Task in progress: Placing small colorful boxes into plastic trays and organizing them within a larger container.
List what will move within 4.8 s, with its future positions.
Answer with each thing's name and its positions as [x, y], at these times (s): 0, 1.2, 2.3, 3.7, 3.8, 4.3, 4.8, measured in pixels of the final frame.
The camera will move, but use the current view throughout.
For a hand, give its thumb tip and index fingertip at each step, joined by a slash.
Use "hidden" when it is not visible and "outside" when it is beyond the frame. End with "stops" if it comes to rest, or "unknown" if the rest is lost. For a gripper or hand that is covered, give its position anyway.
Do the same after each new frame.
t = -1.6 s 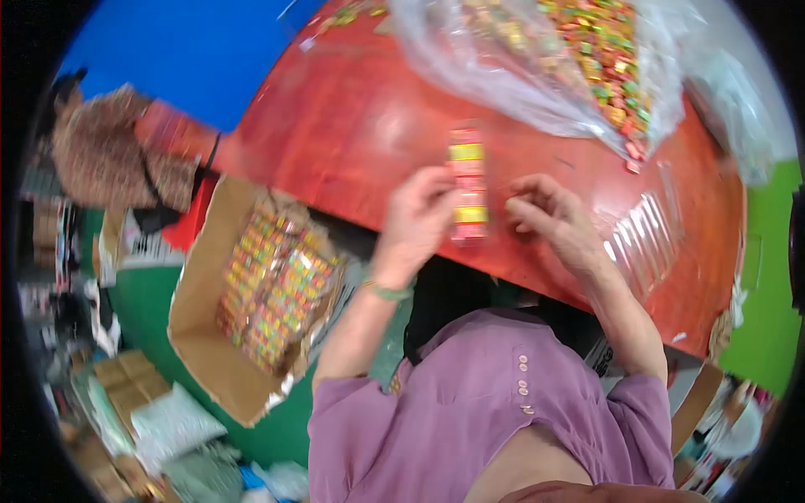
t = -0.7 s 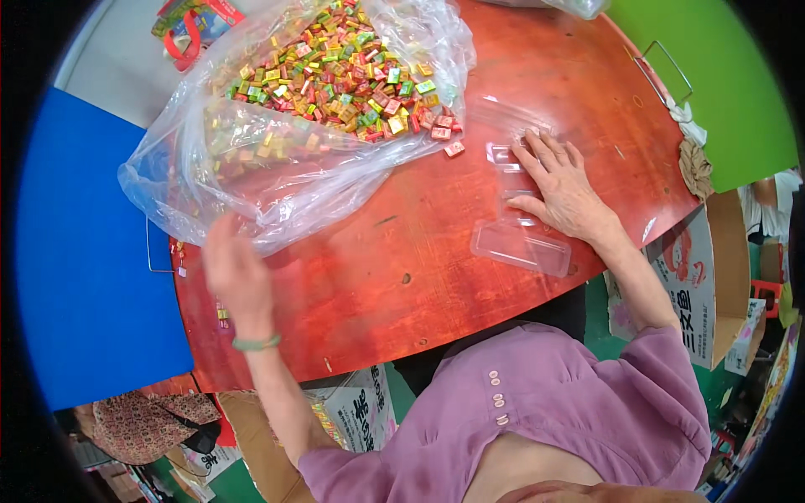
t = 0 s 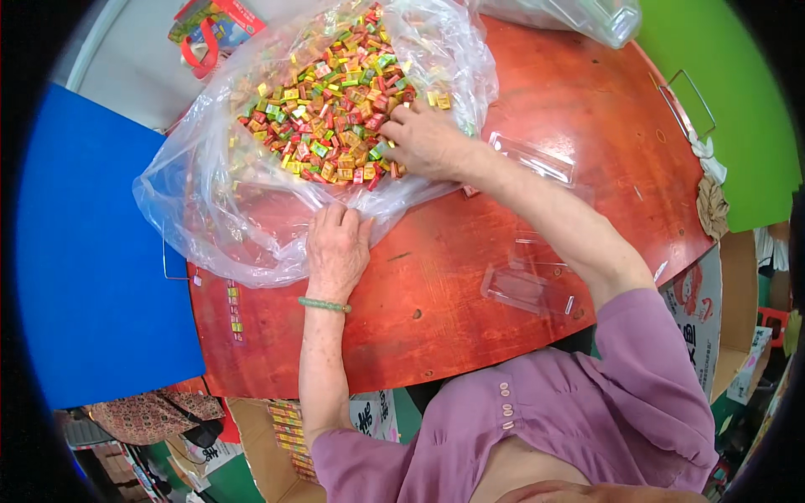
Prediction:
plastic bag of colorful boxes: [314, 132] [296, 233] stops
small pink box: hidden [400, 272] [384, 305] [386, 305] [386, 305] [386, 305] [394, 299]
small red box: hidden [421, 317] [421, 317] [421, 317] [421, 317] [419, 316] [426, 302]
small green box: hidden [439, 234] [427, 279] [429, 311] [430, 312] [430, 312] [437, 299]
small yellow box: hidden hidden [447, 274] [449, 294] [451, 295] hidden hidden
left hand: [365, 225]/[353, 220] [398, 287]/[390, 255] [389, 318]/[379, 299] [387, 322]/[365, 319] [389, 325]/[366, 324] [388, 328]/[367, 311] [396, 315]/[386, 302]
right hand: [387, 158]/[390, 134] [444, 243]/[442, 224] [446, 284]/[435, 263] [448, 314]/[445, 290] [449, 319]/[439, 291] [426, 327]/[418, 301] [432, 311]/[431, 291]

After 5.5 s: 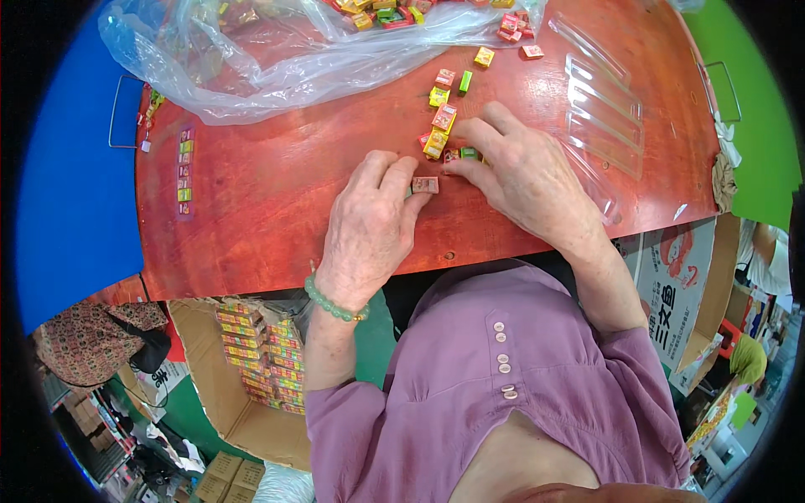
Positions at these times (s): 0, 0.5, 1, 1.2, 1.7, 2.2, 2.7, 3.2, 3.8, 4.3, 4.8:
small green box: hidden hidden hidden hidden hidden [403, 175] [489, 153] hidden hidden hidden hidden
small pink box: [425, 185] [432, 176] [416, 151] hidden hidden hidden hidden hidden hidden hidden hidden
small red box: [452, 156] [454, 160] [454, 160] [454, 160] [454, 170] [448, 178] [527, 168] [602, 49] [593, 49] [598, 51] [596, 44]
small green box: [469, 155] [471, 160] [471, 160] [471, 160] [469, 166] [461, 177] [536, 171] [607, 58] [600, 58] [605, 61] hidden
small yellow box: hidden [492, 167] [492, 167] [492, 167] [484, 172] [469, 182] [536, 181] [608, 65] [601, 67] hidden hidden
small yellow box: [435, 143] [460, 127] [512, 152] [513, 168] hidden hidden hidden hidden hidden hidden hidden
small red box: [426, 141] [426, 141] [426, 141] [436, 140] [429, 162] hidden hidden hidden hidden [592, 41] hidden
left hand: [424, 196]/[415, 168] [440, 190]/[421, 174] [419, 166]/[411, 137] [430, 164]/[424, 128] [421, 184]/[418, 155] [439, 197]/[442, 158] [507, 182]/[517, 147] [587, 54]/[587, 40] [577, 53]/[579, 39] [563, 50]/[569, 33] [571, 59]/[583, 33]
right hand: [461, 166]/[463, 137] [469, 139]/[473, 117] [524, 166]/[520, 140] [520, 186]/[516, 151] [485, 186]/[479, 150] [480, 193]/[473, 162] [551, 195]/[548, 165] [606, 71]/[614, 65] [600, 76]/[607, 68] [595, 89]/[603, 54] [589, 96]/[592, 52]

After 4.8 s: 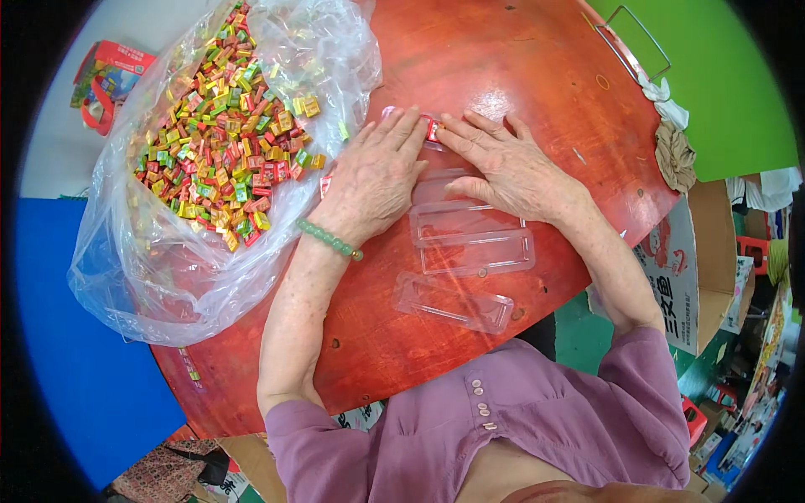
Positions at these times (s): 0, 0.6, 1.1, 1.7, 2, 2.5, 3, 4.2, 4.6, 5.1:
clear plastic tray: [431, 131] [454, 123] [435, 123] [452, 127] stops
small yellow box: hidden hidden hidden [326, 321] [323, 325] [317, 321] [322, 325] [320, 338] [329, 336] [311, 321]
small green box: [315, 271] [315, 271] [315, 271] [315, 271] [315, 271] [315, 271] [315, 271] [315, 271] [315, 271] [311, 317]
small pink box: hidden hidden hidden hidden [306, 321] hidden hidden [312, 344] hidden hidden
left hand: [419, 160]/[420, 120] [438, 152]/[440, 124] [340, 213]/[344, 179] [319, 300]/[299, 271] [319, 333]/[290, 303] [326, 330]/[305, 316] [335, 325]/[314, 311] [343, 357]/[300, 321] [336, 349]/[316, 331] [325, 314]/[302, 317]
right hand: [455, 188]/[444, 128] [478, 158]/[459, 118] [432, 155]/[415, 132] [340, 260]/[319, 248] [360, 267]/[341, 253] [368, 269]/[341, 251] [362, 287]/[329, 277] [370, 279]/[356, 264] [368, 281]/[359, 263] [362, 289]/[353, 269]

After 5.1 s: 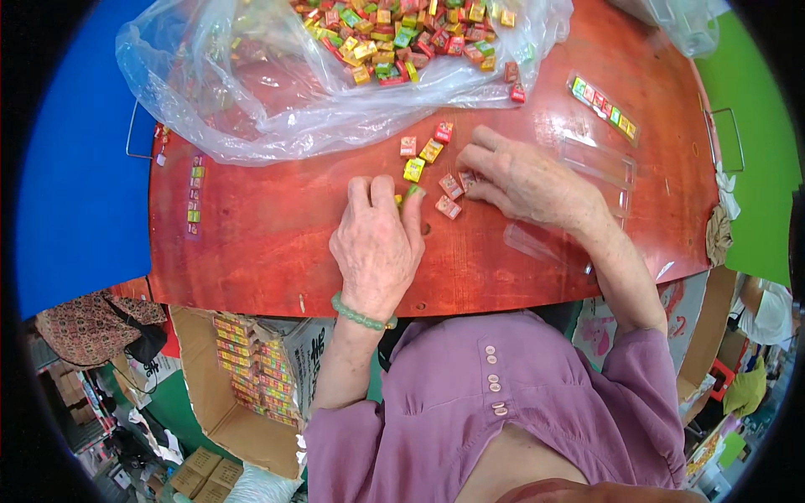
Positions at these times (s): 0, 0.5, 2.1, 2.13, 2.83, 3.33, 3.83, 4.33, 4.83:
small yellow box: [398, 200] [393, 197] [398, 203] [399, 205] [403, 222] [405, 234] [409, 232] [413, 240] [421, 247]
small green box: [413, 191] [404, 188] [409, 196] [409, 198] [428, 225] [428, 239] stops
small yellow box: hidden hidden [485, 216] [485, 216] [471, 209] [456, 237] [456, 237] [456, 237] [450, 214]
left hand: [418, 199]/[389, 191] [406, 191]/[385, 184] [412, 207]/[399, 183] [412, 207]/[399, 183] [424, 234]/[419, 212] [423, 251]/[419, 227] [427, 244]/[425, 222] [421, 255]/[407, 216] [432, 252]/[420, 224]
right hand: [471, 192]/[471, 169] [392, 28]/outside [450, 132]/[446, 93] [460, 135]/[458, 95] [476, 221]/[475, 194] [487, 184]/[487, 163] [722, 400]/[715, 412] [475, 250]/[474, 216] [462, 215]/[441, 195]

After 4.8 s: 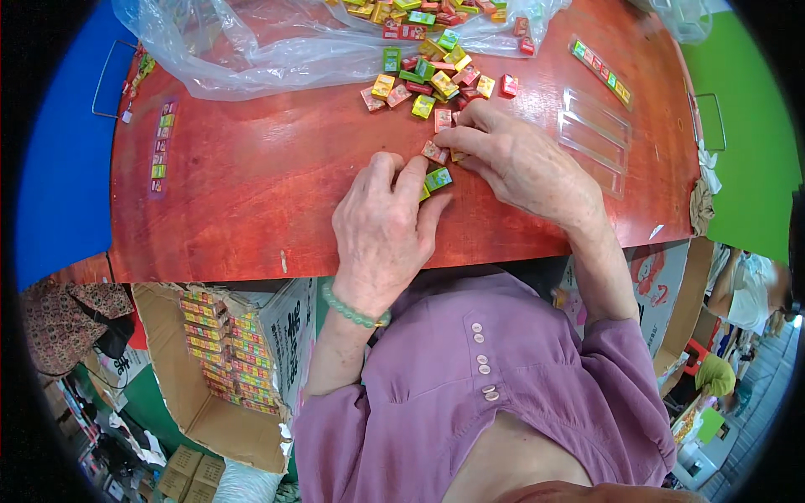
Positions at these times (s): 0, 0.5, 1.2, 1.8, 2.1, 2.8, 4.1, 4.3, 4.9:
small yellow box: [423, 192] [418, 189] [411, 185] [415, 182] [417, 185] hidden [574, 107] stops
small green box: [438, 180] [423, 170] [424, 169] [430, 175] [429, 176] [430, 179] [587, 113] stops
small pink box: [434, 152] [447, 157] [445, 167] [445, 175] [445, 175] [437, 176] [596, 119] [599, 120] hidden
small yellow box: [458, 155] hidden hidden [463, 174] [463, 174] hidden [603, 123] [603, 125] hidden
small pink box: hidden hidden hidden [479, 134] [477, 155] hidden hidden [614, 130] hidden
left hand: [434, 199]/[423, 166] [420, 188]/[410, 169] [418, 193]/[413, 157] [426, 199]/[416, 158] [427, 198]/[423, 156] [412, 193]/[418, 162] [571, 115]/[577, 93] [567, 123]/[577, 98] [564, 149]/[571, 101]
right hand: [467, 159]/[446, 137] [461, 169]/[446, 143] [455, 180]/[443, 153] [490, 144]/[488, 122] [486, 160]/[484, 142] [456, 190]/[460, 176] [598, 134]/[602, 115] [608, 145]/[614, 123] [578, 166]/[591, 117]

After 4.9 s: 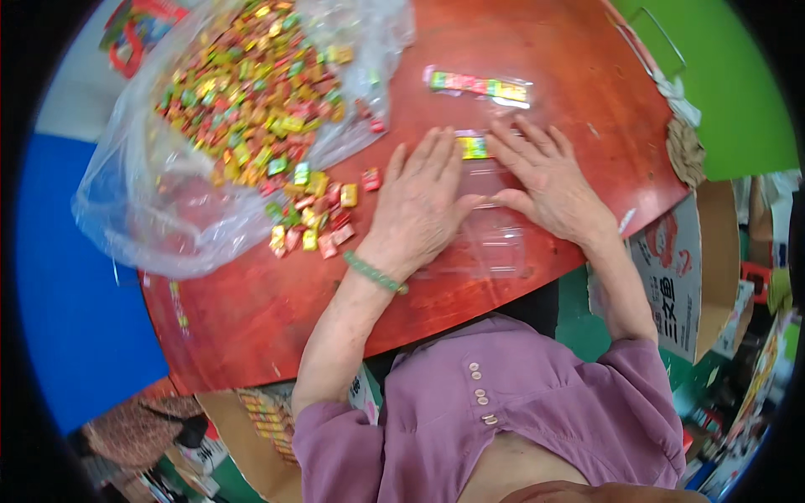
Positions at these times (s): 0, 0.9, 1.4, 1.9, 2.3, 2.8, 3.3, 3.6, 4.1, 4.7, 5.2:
clear plastic tray: [473, 147] [485, 148] [491, 149] [485, 145] [473, 134] [469, 114] stops
small yellow box: [463, 148] [466, 149] [468, 149] [462, 148] [453, 139] [445, 112] stops
small green box: [478, 147] [481, 148] [483, 148] [476, 146] [467, 136] [459, 111] stops
small pink box: hidden hidden [453, 149] [447, 148] [439, 143] [430, 113] stops
small pink box: hidden hidden [496, 149] [489, 145] [479, 131] [473, 111] stops
small yellow box: hidden hidden [511, 148] [503, 144] [491, 127] [487, 112] stops
small pink box: hidden hidden [524, 149] [516, 143] [503, 123] [500, 112] stops
left hand: [471, 195]/[457, 142] [491, 234]/[461, 170] [489, 236]/[459, 166] [490, 233]/[456, 166] [487, 231]/[459, 170] [450, 252]/[432, 209] [324, 250]/[307, 226] [301, 274]/[290, 264] [305, 295]/[301, 296] [313, 299]/[306, 324] [294, 308]/[283, 314]
right hand: [495, 203]/[492, 142] [445, 157]/[439, 141] [540, 159]/[542, 149] [536, 162]/[535, 150] [516, 134]/[518, 121] [493, 171]/[494, 149] [355, 224]/[330, 205] [351, 256]/[336, 242] [362, 241]/[362, 225] [375, 273]/[354, 258] [367, 301]/[359, 280]

